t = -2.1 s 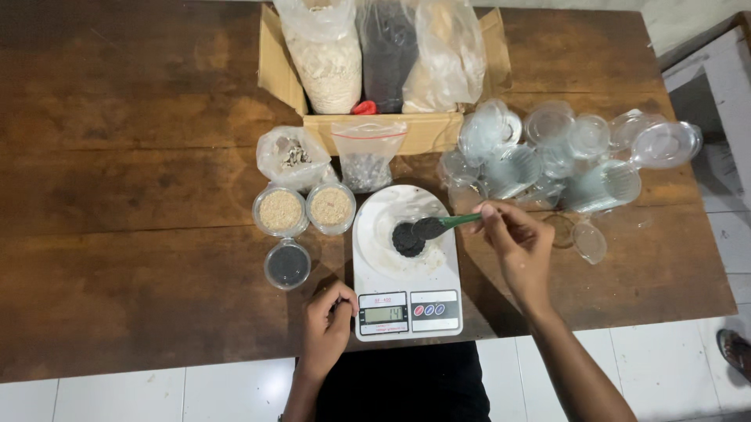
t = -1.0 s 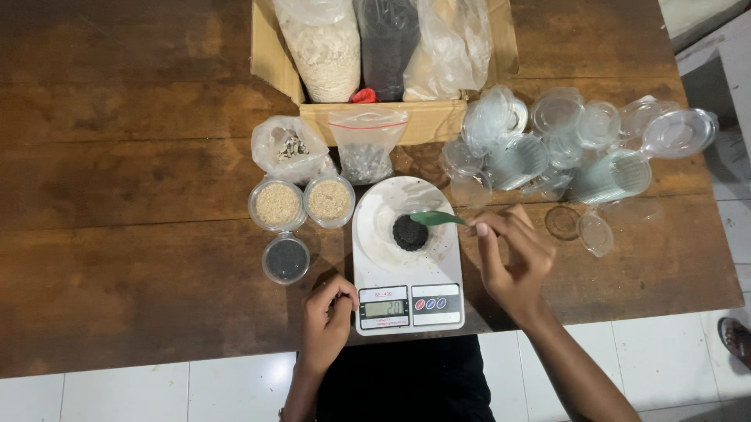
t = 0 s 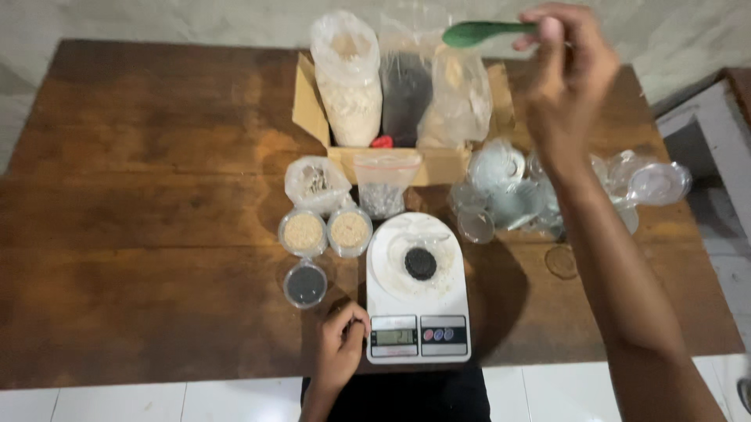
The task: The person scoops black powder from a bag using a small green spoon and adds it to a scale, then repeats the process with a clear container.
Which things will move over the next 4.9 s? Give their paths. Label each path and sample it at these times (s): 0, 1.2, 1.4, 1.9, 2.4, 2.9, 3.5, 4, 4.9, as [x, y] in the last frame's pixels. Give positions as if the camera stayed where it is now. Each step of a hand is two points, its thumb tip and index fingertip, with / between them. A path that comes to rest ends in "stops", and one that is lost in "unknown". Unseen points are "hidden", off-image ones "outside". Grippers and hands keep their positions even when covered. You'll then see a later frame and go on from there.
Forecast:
small green plastic spoon: [490, 29] [422, 43] [429, 23] [433, 8] [484, 49] [521, 199] [453, 248] [452, 246] [485, 106]
right hand: [551, 18]/[528, 20] [445, 14]/[425, 24] outside/[438, 7] outside [533, 27]/[515, 34] [563, 169]/[549, 182] [488, 239]/[477, 238] [485, 249]/[474, 246] [547, 112]/[527, 106]

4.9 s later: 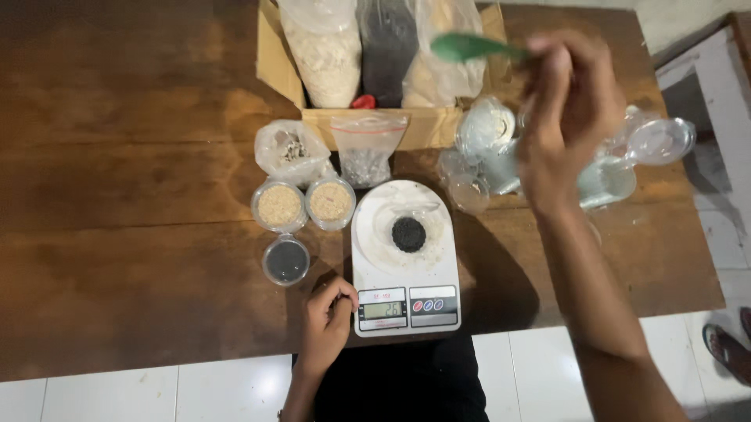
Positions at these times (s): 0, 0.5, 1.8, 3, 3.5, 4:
small green plastic spoon: [483, 47] outside outside [477, 202] [447, 217] [446, 215]
right hand: [559, 52]/[534, 46] outside outside [519, 173]/[505, 184] [486, 211]/[473, 210] [488, 218]/[476, 217]

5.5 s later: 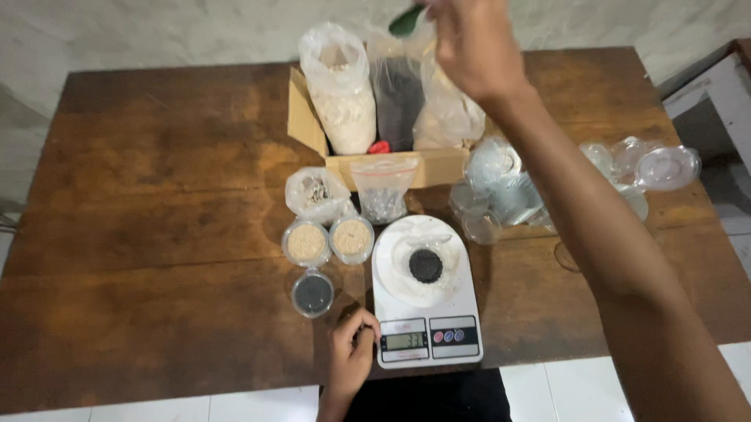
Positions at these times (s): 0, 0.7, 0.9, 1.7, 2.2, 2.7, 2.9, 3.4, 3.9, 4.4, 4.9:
small green plastic spoon: [411, 16] [411, 55] [410, 54] [423, 36] [429, 13] [465, 54] [482, 118] [491, 247] [455, 256] [459, 250] [460, 247]
right hand: [443, 8]/[433, 21] [436, 29]/[411, 46] [418, 31]/[402, 40] [448, 15]/[432, 20] outside [514, 27]/[496, 39] [535, 92]/[516, 103] [533, 218]/[516, 230] [484, 248]/[474, 247] [494, 244]/[482, 243] [497, 249]/[484, 245]

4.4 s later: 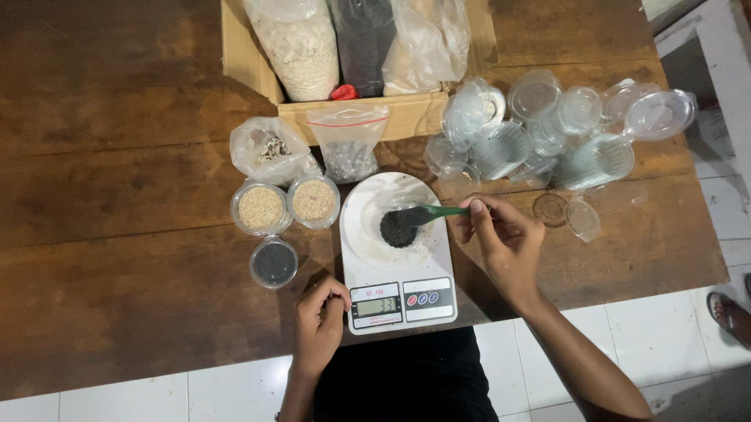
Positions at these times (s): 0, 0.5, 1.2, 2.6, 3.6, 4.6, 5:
small green plastic spoon: [434, 212] [435, 209] [426, 225] outside outside [429, 216] [432, 212]
right hand: [473, 205]/[460, 204] [476, 211]/[462, 206] [472, 240]/[460, 240] outside outside [468, 202]/[454, 206] [474, 200]/[458, 202]

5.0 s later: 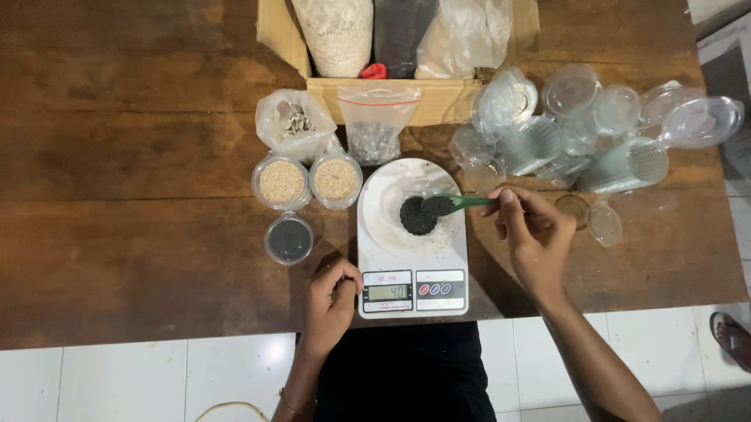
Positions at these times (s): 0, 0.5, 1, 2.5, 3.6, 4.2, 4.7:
small green plastic spoon: [460, 202] [465, 204] [459, 205] [459, 207] [462, 207] [490, 199] outside
right hand: [506, 192]/[488, 194] [514, 194]/[498, 197] [506, 210]/[493, 208] [509, 211]/[494, 210] [512, 207]/[495, 207] [550, 192]/[530, 197] outside

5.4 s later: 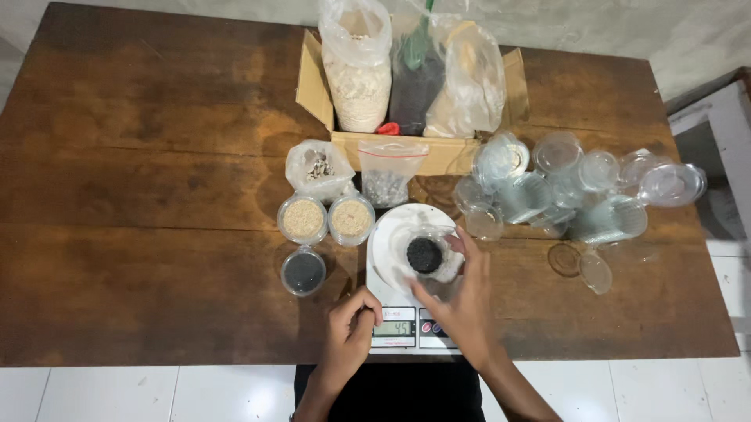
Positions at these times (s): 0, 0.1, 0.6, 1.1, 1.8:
clear lidded plastic cup of black powder: [425, 254] [424, 252] [433, 260] [427, 289] [433, 292]
left hand: [366, 312]/[377, 326] [367, 312]/[377, 328] [374, 302]/[384, 299] [408, 290]/[427, 277] [430, 298]/[430, 265]
right hand: [410, 283]/[461, 227] [412, 276]/[449, 233] [423, 283]/[475, 231] [418, 318]/[438, 281] [433, 293]/[424, 260]

